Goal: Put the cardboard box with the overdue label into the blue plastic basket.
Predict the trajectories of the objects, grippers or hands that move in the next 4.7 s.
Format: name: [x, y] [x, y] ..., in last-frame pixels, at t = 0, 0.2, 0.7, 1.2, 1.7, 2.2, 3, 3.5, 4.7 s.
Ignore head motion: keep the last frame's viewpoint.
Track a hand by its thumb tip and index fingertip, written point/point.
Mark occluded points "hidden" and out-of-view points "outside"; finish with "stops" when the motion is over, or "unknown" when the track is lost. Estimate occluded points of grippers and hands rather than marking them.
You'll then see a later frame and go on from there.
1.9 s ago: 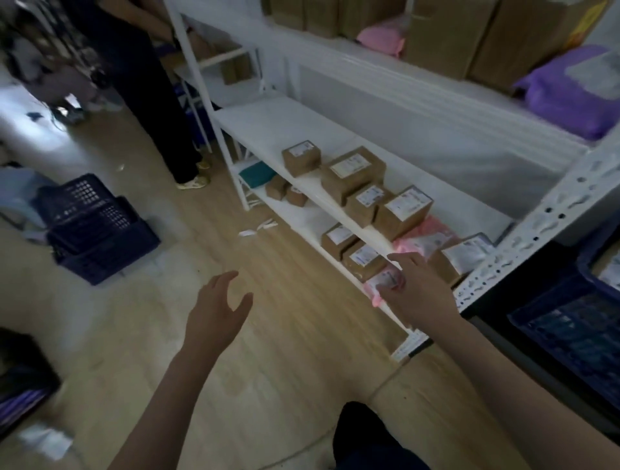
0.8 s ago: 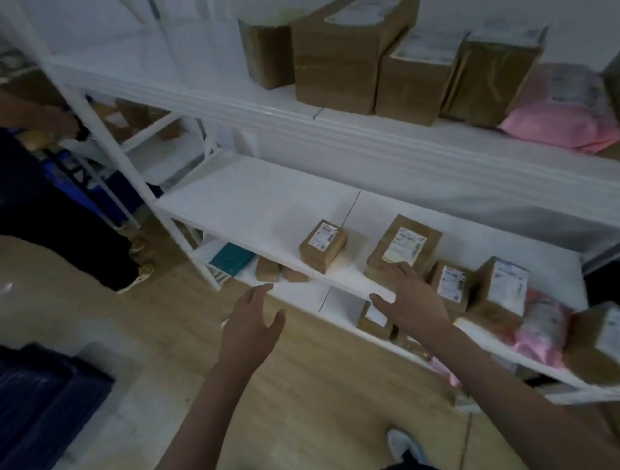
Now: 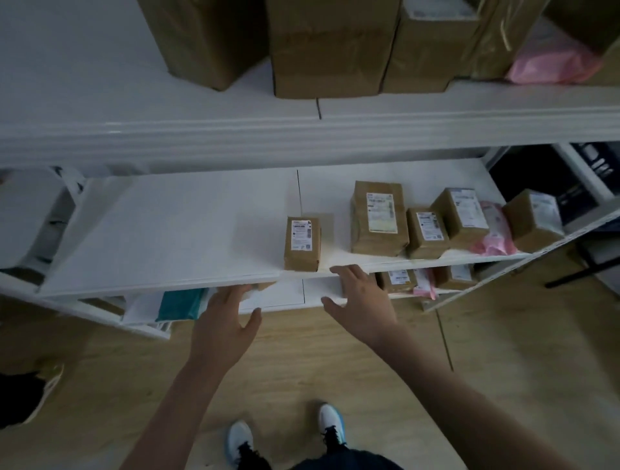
cardboard box with overdue label: [263, 286] [263, 286] [263, 286] [263, 286] [259, 273] [262, 279] [362, 300] [468, 358] outside
left hand: [258, 312]/[252, 289] [248, 326]/[246, 304] [240, 327]/[238, 311] [258, 296]/[248, 281] [261, 291]/[254, 281] [260, 302]/[253, 289] [344, 319]/[347, 303] [430, 370]/[440, 351] outside
right hand: [324, 294]/[332, 266] [297, 308]/[307, 281] [281, 317]/[291, 298] [272, 290]/[282, 267] [265, 288]/[271, 270] [272, 299]/[277, 286] [351, 322]/[371, 316] [444, 381]/[472, 387] outside

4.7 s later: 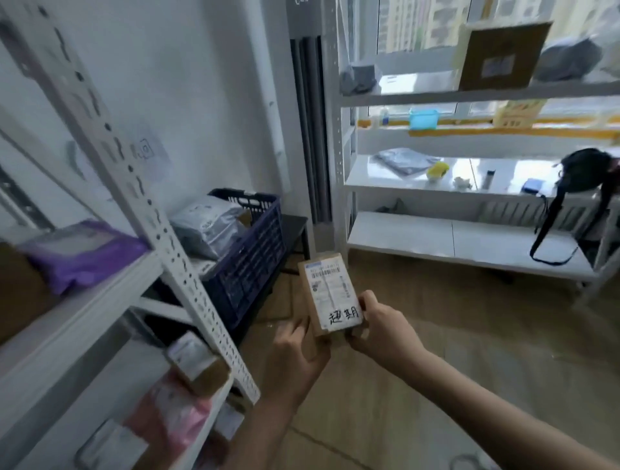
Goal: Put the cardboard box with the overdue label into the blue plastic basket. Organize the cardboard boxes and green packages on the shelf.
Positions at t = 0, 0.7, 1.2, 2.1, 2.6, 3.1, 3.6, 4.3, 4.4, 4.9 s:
cardboard box with overdue label: [330, 295] [266, 184] [213, 202] [178, 241] [176, 237] [175, 246] [175, 246] [175, 246] [175, 246] hidden
left hand: [331, 338]/[318, 321] [277, 209]/[261, 206] [232, 227]/[214, 222] [199, 259]/[181, 253] [196, 249]/[172, 246] [211, 241]/[188, 248] [230, 250]/[209, 256] [215, 396]/[178, 422] [215, 444]/outside outside
right hand: [345, 329]/[359, 310] [281, 206]/[284, 193] [234, 215]/[229, 202] [199, 246]/[198, 236] [208, 244]/[198, 233] [223, 218]/[213, 211] [233, 222]/[224, 217] [216, 337]/[196, 338] [206, 365]/[184, 367] outside

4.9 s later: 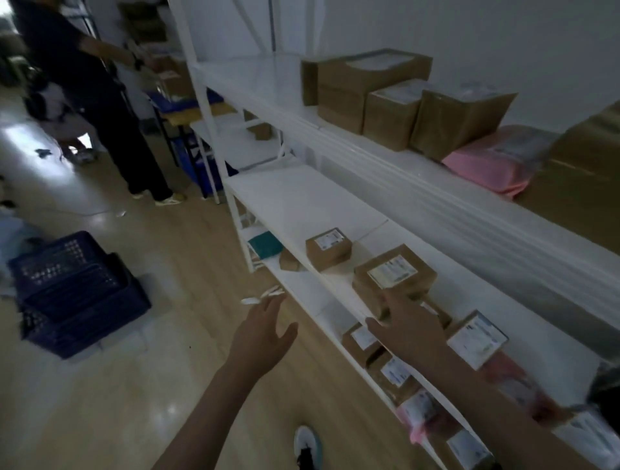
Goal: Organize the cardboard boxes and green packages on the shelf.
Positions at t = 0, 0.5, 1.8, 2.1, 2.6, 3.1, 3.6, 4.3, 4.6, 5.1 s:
left hand: [297, 323]/[286, 293] [263, 234]/[262, 216] [273, 255]/[276, 243] [280, 263]/[283, 255] [286, 269]/[286, 267] [276, 267]/[280, 260] [284, 278]/[284, 277] [275, 271]/[279, 261] [277, 268]/[281, 255] [273, 264]/[275, 249]
right hand: [367, 314]/[374, 290] [302, 226]/[314, 216] [282, 266]/[302, 259] [283, 270]/[296, 265] [293, 272]/[302, 266] [283, 269]/[297, 263] [287, 274]/[296, 267] [280, 275]/[296, 267] [279, 271]/[293, 262] [275, 267]/[286, 258]

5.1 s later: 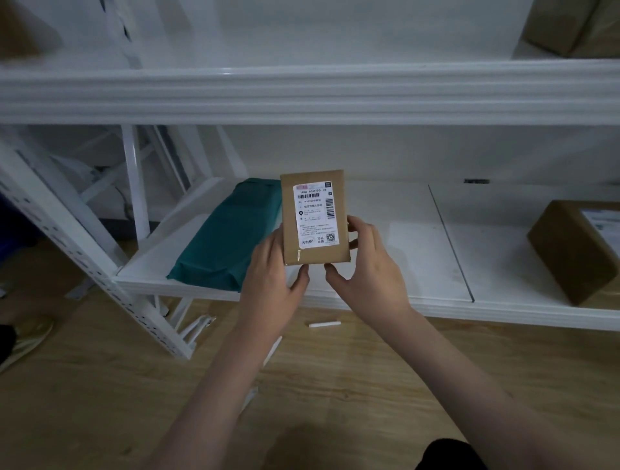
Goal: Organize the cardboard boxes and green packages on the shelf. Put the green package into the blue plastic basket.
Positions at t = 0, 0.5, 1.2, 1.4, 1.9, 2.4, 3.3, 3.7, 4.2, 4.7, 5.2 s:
small cardboard box with shipping label: [315, 217] [362, 238] [442, 249] stops
green package: [229, 235] [229, 235] [229, 235] [229, 235] [238, 234] [286, 237] [316, 236] [317, 236] [286, 242] [299, 214] [406, 223]
left hand: [306, 267]/[288, 226] [353, 279]/[344, 244] [393, 290]/[385, 263] [323, 292]/[320, 270] [179, 255]/[175, 251] [275, 272]/[270, 280] [291, 261]/[289, 240] [307, 270]/[306, 250] [293, 295]/[276, 264] [302, 289]/[288, 248] [408, 299]/[388, 230]
right hand: [327, 267]/[346, 219] [371, 280]/[390, 240] [447, 300]/[468, 267] [365, 299]/[371, 276] [223, 286]/[252, 269] [296, 304]/[313, 273] [325, 313]/[341, 271] [342, 306]/[351, 285] [281, 306]/[304, 265] [301, 288]/[313, 239] [401, 300]/[431, 238]

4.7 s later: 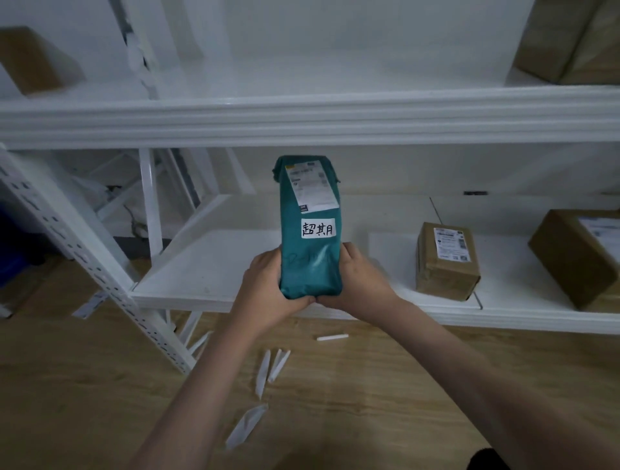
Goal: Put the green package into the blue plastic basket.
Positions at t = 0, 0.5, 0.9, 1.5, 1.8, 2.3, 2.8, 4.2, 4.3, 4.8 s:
green package: [309, 227] [418, 230] outside hidden hidden hidden hidden hidden hidden hidden
left hand: [316, 298]/[301, 260] [421, 304]/[399, 239] outside unknown
right hand: [315, 297]/[325, 250] [414, 306]/[439, 246] [619, 374]/outside unknown

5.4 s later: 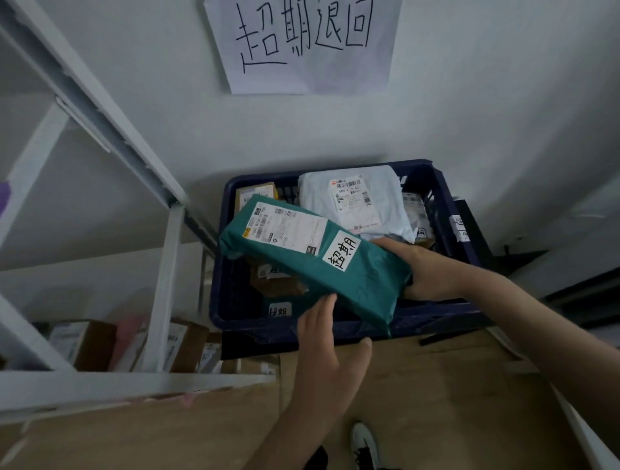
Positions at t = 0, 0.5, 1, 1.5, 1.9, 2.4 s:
green package: [315, 258] [317, 260] [327, 265] [324, 264] [331, 266] [344, 279]
left hand: [368, 332]/[337, 288] [258, 257]/[210, 206] [273, 261]/[257, 218] [267, 287]/[248, 250] [275, 299]/[250, 263] [293, 311]/[278, 287]
right hand: [394, 291]/[365, 242] [396, 298]/[377, 263] [414, 307]/[428, 275] [375, 311]/[409, 272] [382, 300]/[408, 258] [394, 295]/[419, 262]

